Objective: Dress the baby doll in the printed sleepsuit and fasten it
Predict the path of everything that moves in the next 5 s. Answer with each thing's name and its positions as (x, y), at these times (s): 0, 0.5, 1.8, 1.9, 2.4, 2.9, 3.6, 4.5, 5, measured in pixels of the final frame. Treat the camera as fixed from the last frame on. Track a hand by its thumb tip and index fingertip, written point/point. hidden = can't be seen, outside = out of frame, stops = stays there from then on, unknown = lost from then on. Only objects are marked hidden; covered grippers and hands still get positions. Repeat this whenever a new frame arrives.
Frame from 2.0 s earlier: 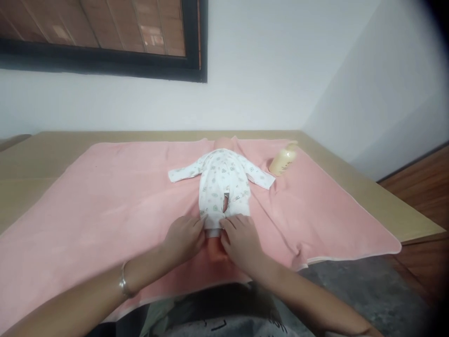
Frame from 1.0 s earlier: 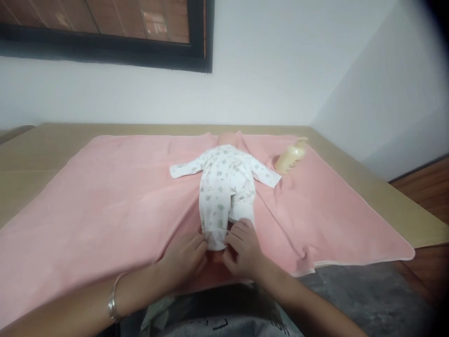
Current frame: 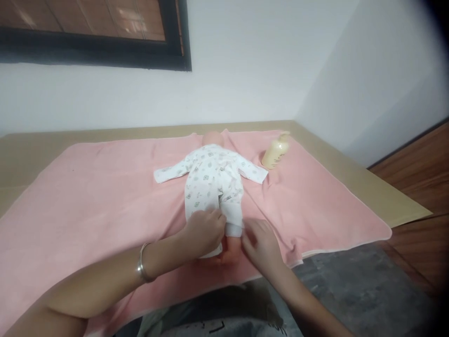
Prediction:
left hand: (219, 229)/(218, 231) (219, 236)/(218, 239) (226, 249)/(225, 252) (228, 253)/(224, 256) (233, 263)/(223, 263) (233, 262)/(227, 260) (198, 227)/(199, 224) (193, 227)/(196, 229) (201, 203)/(203, 187)
right hand: (246, 234)/(241, 226) (249, 231)/(242, 227) (249, 250)/(241, 244) (247, 250)/(240, 244) (244, 250)/(239, 248) (243, 252)/(239, 251) (232, 244)/(227, 240) (225, 223)/(218, 216) (238, 231)/(229, 216)

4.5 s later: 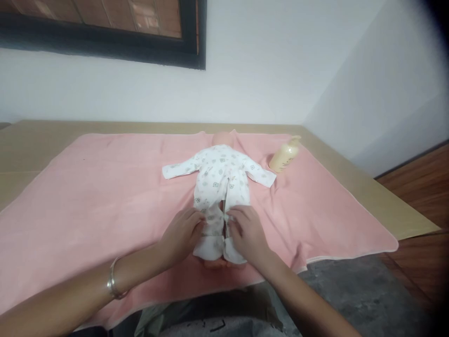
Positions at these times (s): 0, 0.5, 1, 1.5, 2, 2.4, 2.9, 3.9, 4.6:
white printed baby sleepsuit: (221, 190) (223, 190) (219, 183) (213, 174) (209, 169) (210, 169) stops
left hand: (202, 222)/(203, 225) (209, 199)/(212, 184) (211, 149)/(215, 151) (210, 151)/(214, 151) (205, 146)/(206, 147) (205, 148)/(206, 147) (206, 148)/(208, 149) (206, 148)/(209, 152) (207, 148)/(211, 151)
right hand: (233, 221)/(227, 214) (246, 230)/(237, 214) (216, 160)/(210, 148) (217, 162)/(216, 148) (214, 165)/(208, 150) (212, 166)/(209, 151) (209, 170)/(202, 159) (210, 170)/(203, 159) (212, 164)/(203, 150)

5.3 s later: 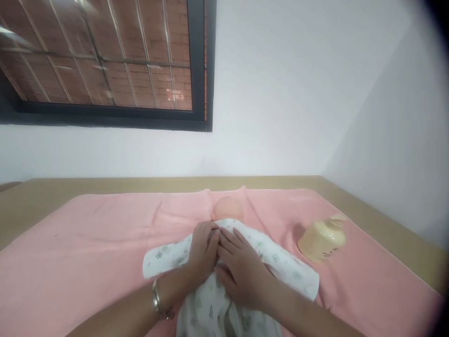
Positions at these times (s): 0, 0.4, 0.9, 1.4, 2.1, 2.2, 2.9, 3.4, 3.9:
white printed baby sleepsuit: (226, 278) (227, 280) (227, 279) (226, 278) (223, 275) (222, 275) (219, 277) (218, 276) (220, 260)
left hand: (215, 230)/(219, 231) (216, 231)/(221, 231) (217, 232)/(215, 221) (219, 233)/(221, 232) (206, 232)/(212, 224) (205, 232)/(211, 224) (207, 226)/(213, 221) (209, 228)/(213, 220) (219, 210)/(222, 205)
right hand: (221, 267)/(211, 244) (224, 264)/(214, 240) (232, 242)/(229, 227) (229, 252)/(227, 240) (223, 270)/(222, 231) (223, 269)/(224, 232) (225, 263)/(221, 228) (225, 260)/(222, 229) (308, 190)/(301, 173)

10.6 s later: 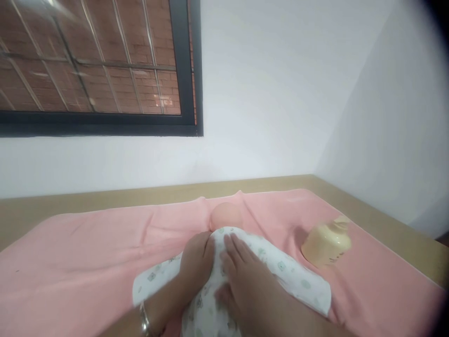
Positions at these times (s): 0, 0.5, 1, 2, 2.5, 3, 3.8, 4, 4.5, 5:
white printed baby sleepsuit: (225, 287) (225, 289) (226, 289) (217, 263) (216, 240) (220, 240) (229, 280) (229, 286) (230, 285) (230, 294)
left hand: (211, 236)/(216, 242) (211, 236)/(217, 240) (212, 236)/(217, 239) (207, 238)/(212, 242) (210, 237)/(213, 238) (215, 232)/(212, 240) (219, 235)/(216, 247) (219, 232)/(219, 248) (224, 238)/(225, 243) (224, 236)/(223, 247)
right hand: (218, 286)/(218, 250) (224, 287)/(223, 252) (220, 292)/(217, 249) (223, 265)/(219, 239) (234, 246)/(231, 242) (231, 238)/(232, 233) (235, 234)/(244, 249) (235, 234)/(245, 250) (236, 238)/(244, 251) (238, 239)/(245, 249)

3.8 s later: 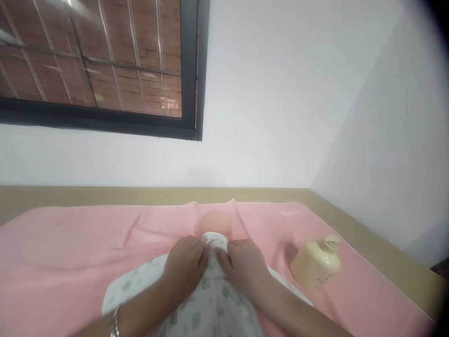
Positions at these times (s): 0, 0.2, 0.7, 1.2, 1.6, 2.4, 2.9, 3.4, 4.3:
white printed baby sleepsuit: (214, 295) (212, 300) (213, 299) (214, 307) (212, 308) (214, 302) (214, 306) (215, 306) (217, 315)
left hand: (205, 245)/(201, 257) (206, 241)/(204, 258) (210, 248)/(211, 254) (210, 246)/(208, 257) (211, 245)/(208, 258) (210, 245)/(208, 256) (211, 245)/(207, 260) stops
right hand: (222, 245)/(231, 262) (222, 245)/(232, 264) (222, 249)/(230, 265) (225, 250)/(232, 262) (225, 247)/(232, 261) (227, 252)/(235, 265) (229, 254)/(234, 264) (227, 247)/(236, 263) (228, 246)/(238, 261)

